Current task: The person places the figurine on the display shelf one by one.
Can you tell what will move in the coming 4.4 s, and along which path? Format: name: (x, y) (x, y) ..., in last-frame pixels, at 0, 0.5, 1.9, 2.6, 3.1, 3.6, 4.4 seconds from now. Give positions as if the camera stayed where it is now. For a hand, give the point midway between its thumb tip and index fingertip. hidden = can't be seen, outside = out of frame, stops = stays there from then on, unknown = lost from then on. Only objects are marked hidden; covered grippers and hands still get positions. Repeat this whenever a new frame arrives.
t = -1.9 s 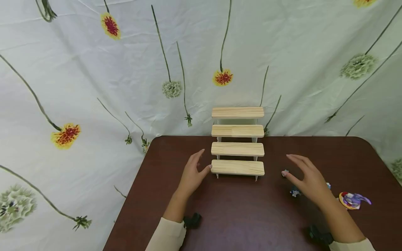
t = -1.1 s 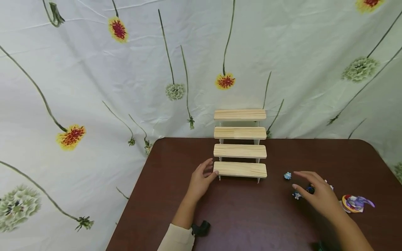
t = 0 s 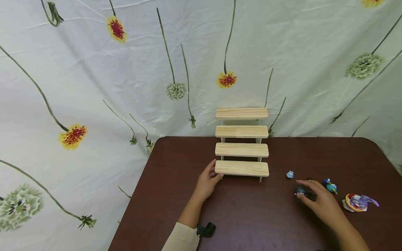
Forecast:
dark blue and lilac figurine: (300, 192) (299, 192) (290, 177) (281, 175) (269, 170) (259, 166) (242, 164)
right hand: (287, 187) (288, 187) (280, 174) (269, 170) (258, 167) (248, 164) (230, 162)

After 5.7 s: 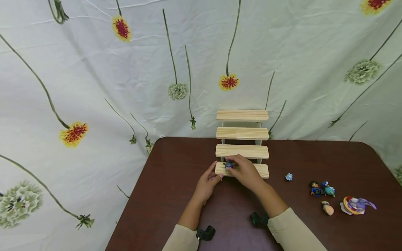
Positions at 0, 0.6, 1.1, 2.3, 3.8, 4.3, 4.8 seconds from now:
right hand: (217, 163) (220, 163) (227, 161) (257, 162) (277, 168) (278, 172) (278, 175)

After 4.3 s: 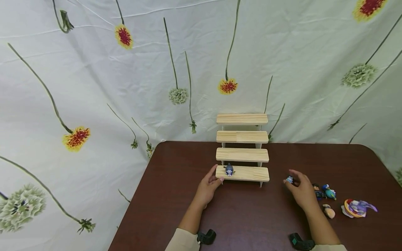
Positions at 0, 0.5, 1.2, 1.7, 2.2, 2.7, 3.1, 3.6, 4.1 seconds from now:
small light blue figurine: (290, 180) (289, 180) (289, 181) (288, 180) (288, 178) (285, 176) (283, 174) (279, 171) (274, 172)
right hand: (278, 175) (279, 178) (277, 179) (278, 178) (277, 176) (274, 173) (271, 172) (270, 170) (265, 170)

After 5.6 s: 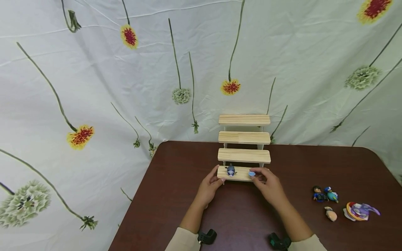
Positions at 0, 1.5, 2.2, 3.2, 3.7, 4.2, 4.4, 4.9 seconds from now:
small light blue figurine: (252, 174) (244, 173) stops
right hand: (242, 174) (234, 173) (235, 171) (248, 170) (259, 170) (271, 172) (277, 173) (286, 176)

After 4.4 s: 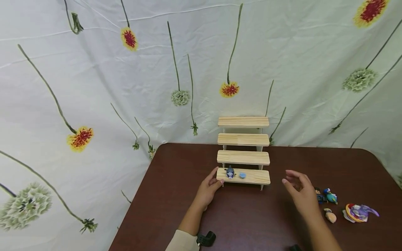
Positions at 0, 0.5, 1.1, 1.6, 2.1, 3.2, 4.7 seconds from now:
peach figurine: (330, 216) (330, 216) hidden hidden hidden (328, 216) (323, 203)
right hand: (276, 174) (285, 177) (295, 182) (306, 191) (314, 199) (312, 207) (312, 197)

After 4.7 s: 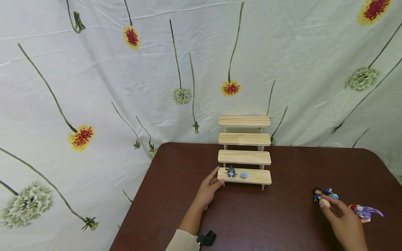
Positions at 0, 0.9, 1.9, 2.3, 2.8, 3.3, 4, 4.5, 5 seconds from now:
peach figurine: (325, 203) (313, 195) (295, 184) (289, 182) (281, 180) (273, 178) (262, 174) (258, 174) (256, 175)
right hand: (313, 198) (303, 190) (285, 180) (279, 178) (271, 176) (262, 174) (252, 173) (248, 172) (246, 173)

